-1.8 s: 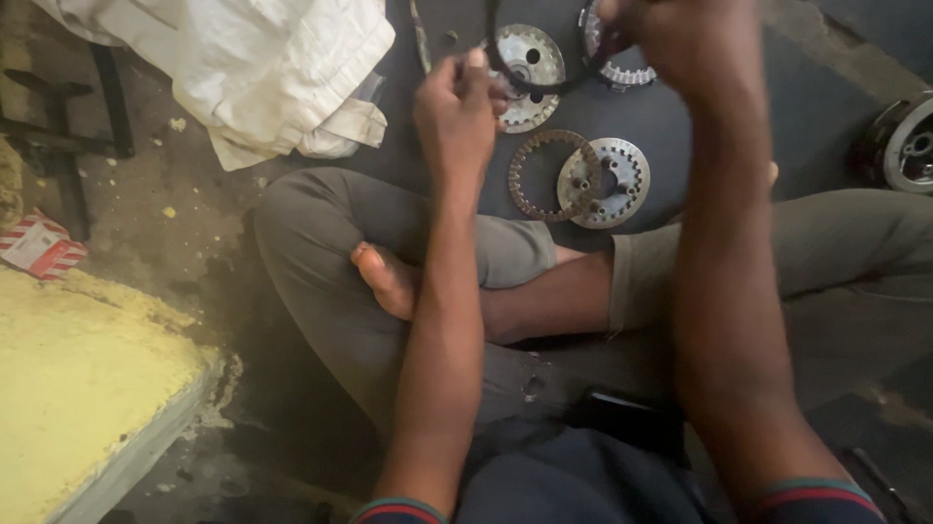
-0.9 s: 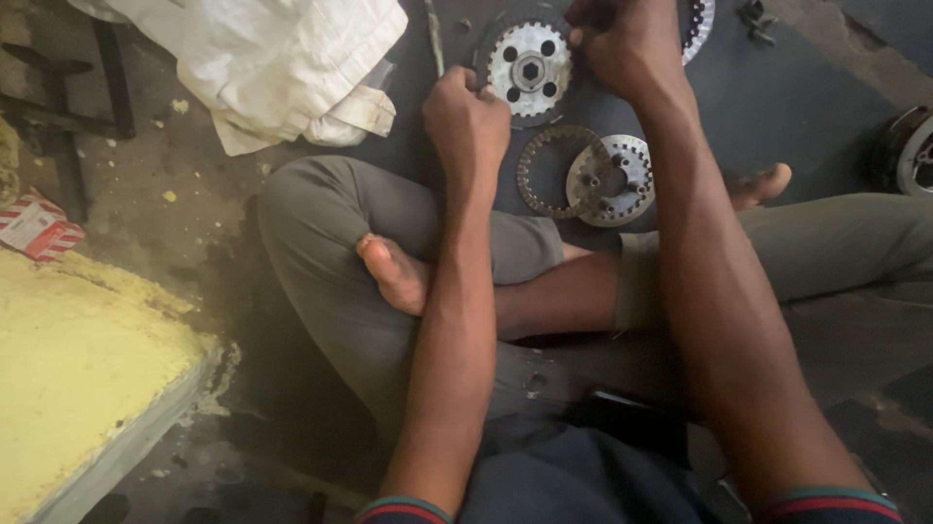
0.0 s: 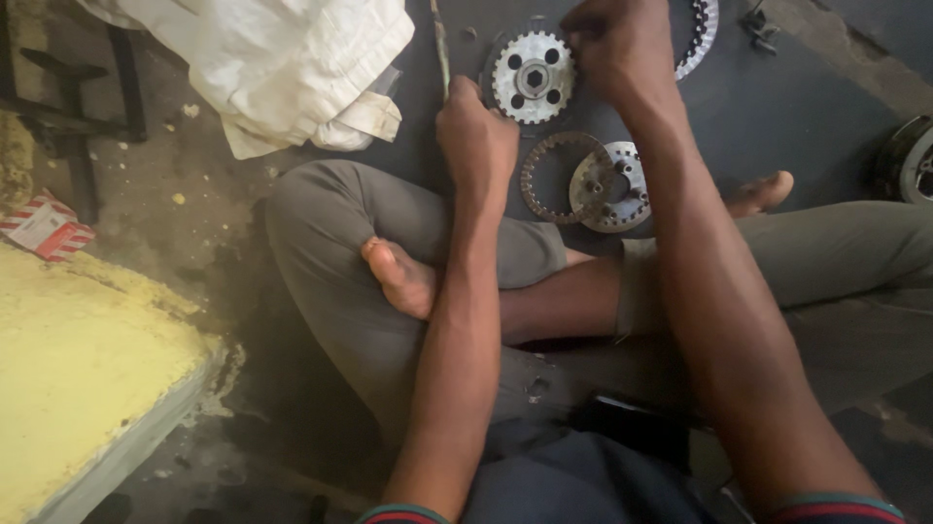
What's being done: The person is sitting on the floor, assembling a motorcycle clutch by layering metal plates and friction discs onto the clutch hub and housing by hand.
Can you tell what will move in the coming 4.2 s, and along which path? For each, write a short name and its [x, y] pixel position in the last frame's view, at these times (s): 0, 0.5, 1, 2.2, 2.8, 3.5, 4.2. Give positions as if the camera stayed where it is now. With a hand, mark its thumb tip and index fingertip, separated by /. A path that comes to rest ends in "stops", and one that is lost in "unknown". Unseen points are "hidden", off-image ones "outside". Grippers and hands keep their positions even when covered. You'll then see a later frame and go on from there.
toothed clutch friction ring: [566, 178] [566, 178] [561, 188] [534, 82] stops
left hand: [493, 106]/[480, 95] [487, 112]/[477, 110] [527, 175]/[517, 165] [488, 98]/[479, 88] [484, 94]/[478, 82] stops
right hand: [576, 36]/[571, 21] [609, 22]/outside [594, 152]/[595, 131] [583, 69]/[602, 57] [581, 77]/[593, 72] [578, 86]/[591, 85] [579, 85]/[592, 77]

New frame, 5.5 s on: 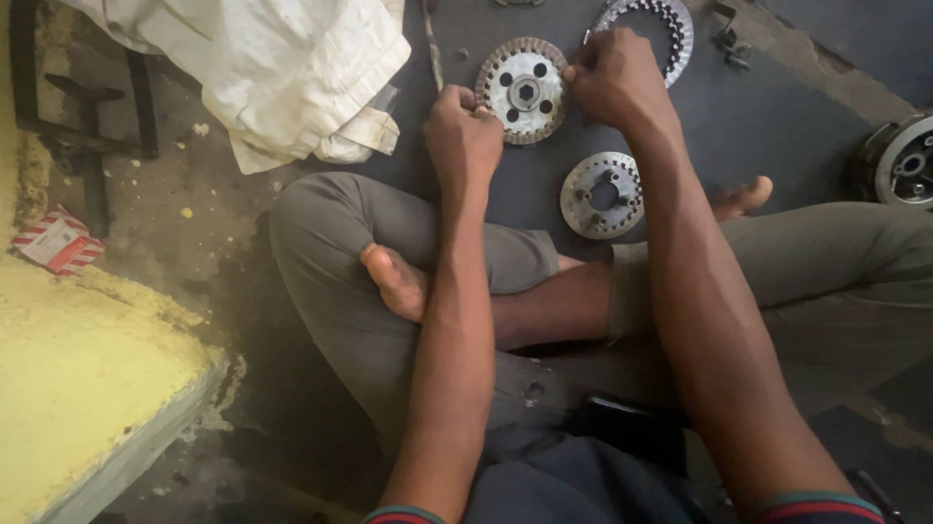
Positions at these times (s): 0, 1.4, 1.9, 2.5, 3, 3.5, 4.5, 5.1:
dark clutch plate with outer tabs: hidden hidden hidden hidden hidden hidden [658, 43] [524, 89]
toothed clutch friction ring: [643, 39] [643, 39] [641, 41] [641, 29] [647, 25] [664, 30] [656, 35] [656, 35]
left hand: [481, 110]/[476, 103] [485, 116]/[468, 105] [488, 115]/[469, 103] [487, 116]/[468, 104] [483, 115]/[468, 104] [481, 114]/[467, 102] [473, 93]/[456, 92] [479, 81]/[470, 82]
right hand: [569, 70]/[578, 69] [567, 63]/[576, 54] [612, 36]/[618, 22] [602, 72]/[616, 59] [609, 57]/[626, 48] [634, 32]/[635, 9] [657, 23]/[667, 15] [577, 88]/[584, 81]

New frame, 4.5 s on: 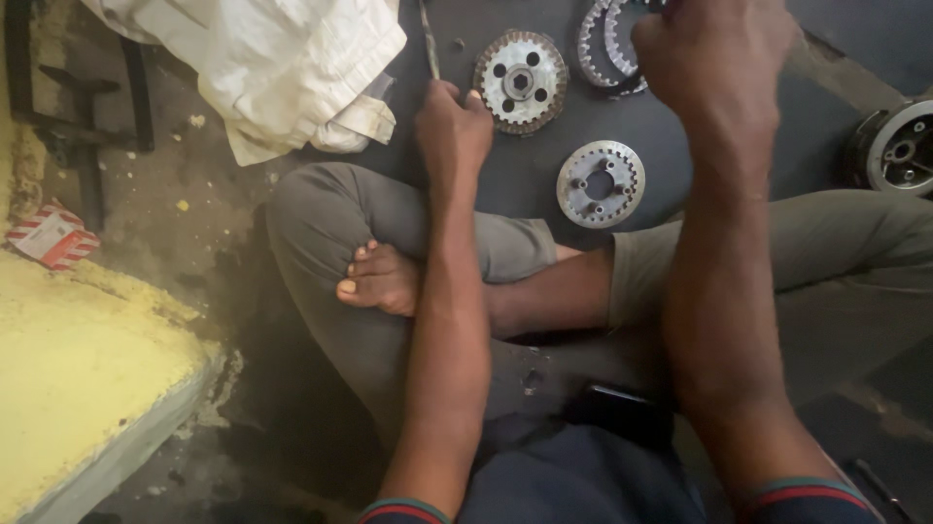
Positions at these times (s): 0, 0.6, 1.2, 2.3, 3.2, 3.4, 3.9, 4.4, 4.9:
dark clutch plate with outer tabs: [659, 36] [525, 85] [524, 84] [522, 88] [522, 88] [522, 88] hidden hidden hidden
toothed clutch friction ring: [653, 31] [653, 31] [653, 31] [648, 29] [525, 36] [511, 33] [521, 72] [518, 77] [518, 79]
left hand: [474, 90]/[456, 89] [479, 77]/[470, 78] [478, 101]/[469, 86] [477, 100]/[456, 92] [456, 51]/[481, 51] [471, 63]/[463, 37] [471, 82]/[470, 63] stops
right hand: [658, 17]/[668, 9] [577, 84]/[584, 77] [580, 75]/[583, 63] [605, 62]/[617, 59] [576, 22]/[576, 12] [568, 19]/[568, 0] [560, 44]/[563, 34] [559, 55]/[564, 42] [556, 53]/[564, 43]

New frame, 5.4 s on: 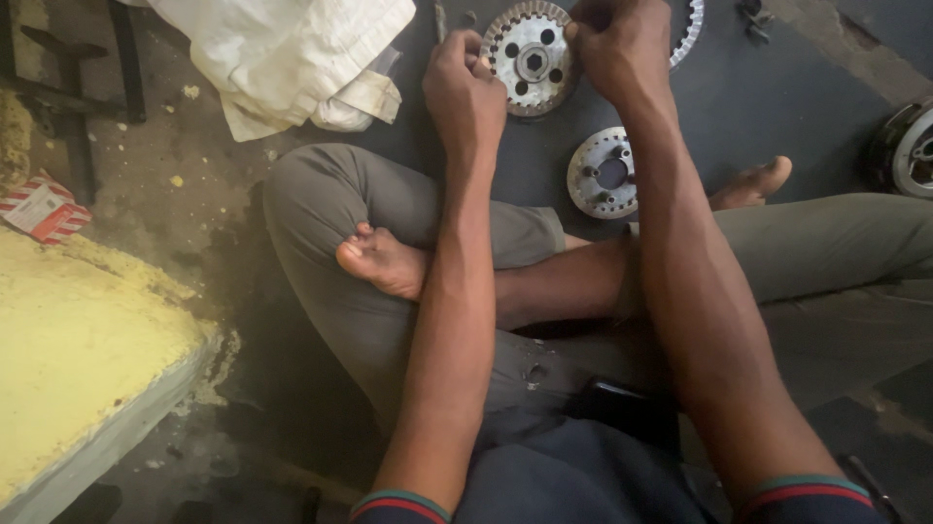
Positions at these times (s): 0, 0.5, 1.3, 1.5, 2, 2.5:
left hand: [477, 63]/[477, 42] [476, 65]/[476, 47] [476, 67]/[476, 52] [473, 68]/[476, 53] [476, 73]/[477, 61] [484, 78]/[478, 68]
right hand: [572, 24]/[581, 15] [570, 22]/[579, 12] [571, 19]/outside [567, 15]/outside [562, 7]/outside [565, 4]/outside

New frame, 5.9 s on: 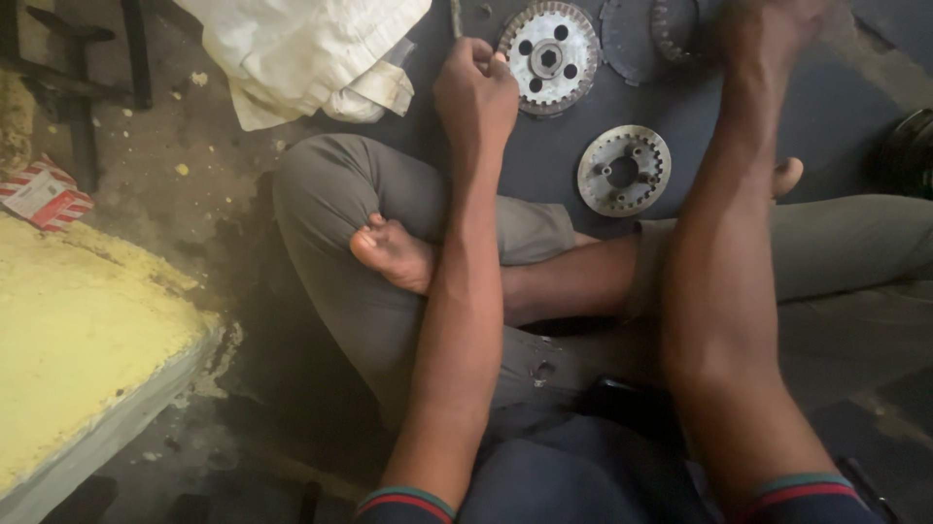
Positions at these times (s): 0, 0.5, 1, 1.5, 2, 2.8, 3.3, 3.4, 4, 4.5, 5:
dark clutch plate with outer tabs: [646, 39] [612, 32] [578, 26] [543, 19] [539, 50] [542, 53] [540, 53] [538, 53] [542, 62] stops
toothed clutch friction ring: hidden [712, 15] [712, 15] [712, 15] [712, 15] [712, 15] [712, 15] [712, 15] [716, 15] [700, 23] outside
left hand: [498, 53]/[489, 56] [500, 49]/[491, 45] [502, 47]/[490, 43] [502, 22]/[496, 45] [495, 63]/[495, 60] [496, 75]/[486, 32] [495, 82]/[480, 27] [495, 81]/[481, 25] [478, 67]/[441, 33] [475, 67]/[445, 32] [475, 49]/[451, 26]

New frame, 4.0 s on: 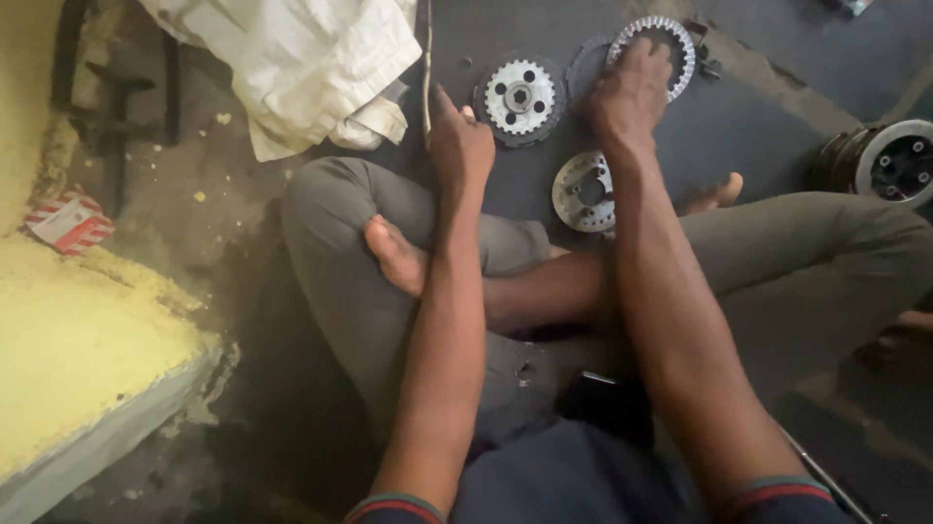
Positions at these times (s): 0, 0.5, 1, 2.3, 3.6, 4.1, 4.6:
toothed clutch friction ring: [650, 60] [639, 65] [600, 21] [513, 90] stops
left hand: [466, 109]/[435, 85] [464, 108]/[439, 82] [464, 91]/[443, 75] [482, 94]/[479, 90] [478, 82]/[474, 73] stops
right hand: [610, 80]/[629, 57] [596, 83]/[627, 53] [648, 10]/outside [560, 84]/[568, 76] [553, 94]/[567, 95] [556, 91]/[568, 91] [556, 87]/[571, 85]

